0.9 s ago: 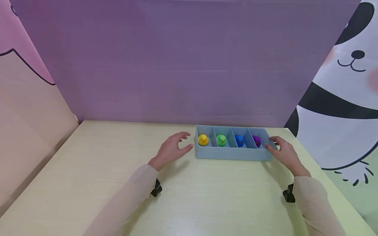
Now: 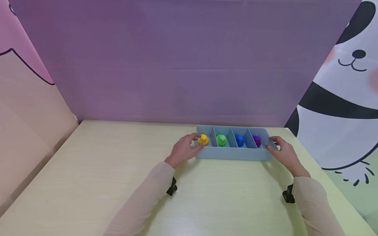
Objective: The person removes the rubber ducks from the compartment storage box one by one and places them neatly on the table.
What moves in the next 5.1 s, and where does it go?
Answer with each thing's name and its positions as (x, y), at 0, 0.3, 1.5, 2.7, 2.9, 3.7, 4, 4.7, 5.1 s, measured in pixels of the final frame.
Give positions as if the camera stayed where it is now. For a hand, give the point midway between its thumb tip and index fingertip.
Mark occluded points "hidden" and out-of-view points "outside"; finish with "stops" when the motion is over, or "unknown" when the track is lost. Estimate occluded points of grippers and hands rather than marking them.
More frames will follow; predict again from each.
light blue four-compartment storage box: (235, 144) (235, 144) (231, 145) (219, 147) (216, 147) (205, 147) (199, 148) (190, 148) (186, 148)
purple rubber duck: (257, 141) (257, 141) (253, 142) (242, 143) (240, 143) (229, 144) (224, 144) (215, 145) (212, 145)
blue rubber duck: (240, 140) (240, 140) (236, 141) (224, 143) (222, 143) (211, 143) (207, 144) (198, 144) (194, 144)
green rubber duck: (221, 140) (221, 140) (218, 141) (206, 143) (204, 143) (193, 143) (188, 144) (179, 144) (176, 144)
left hand: (210, 140) (209, 140) (205, 141) (192, 142) (190, 143) (177, 144) (172, 144) (162, 144) (158, 144)
right hand: (272, 140) (272, 140) (268, 141) (256, 142) (254, 142) (243, 143) (238, 143) (229, 144) (225, 144)

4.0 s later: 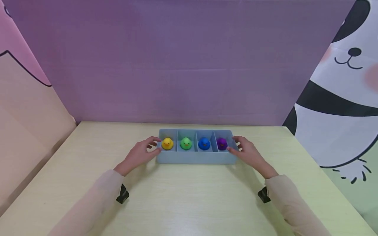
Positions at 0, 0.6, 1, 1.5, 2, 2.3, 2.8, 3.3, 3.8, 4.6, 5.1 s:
light blue four-compartment storage box: (197, 147) (188, 148) (183, 148) stops
purple rubber duck: (222, 144) (213, 144) (209, 145) stops
blue rubber duck: (204, 144) (196, 144) (192, 144) stops
green rubber duck: (186, 144) (177, 144) (173, 144) stops
left hand: (170, 144) (160, 144) (156, 144) stops
right hand: (236, 142) (227, 143) (223, 144) (221, 144) (223, 142) (224, 140) (223, 135) (220, 133) (215, 138) (214, 142) (214, 143)

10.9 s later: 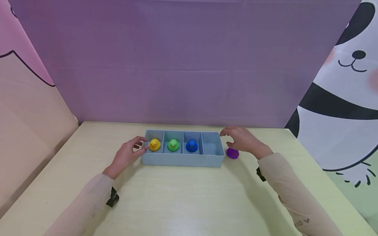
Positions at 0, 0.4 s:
right hand: (230, 139) (219, 139)

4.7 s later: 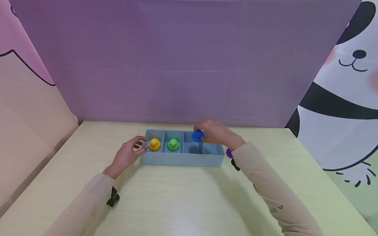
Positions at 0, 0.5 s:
blue rubber duck: (198, 136) (210, 135)
right hand: (205, 136) (216, 136)

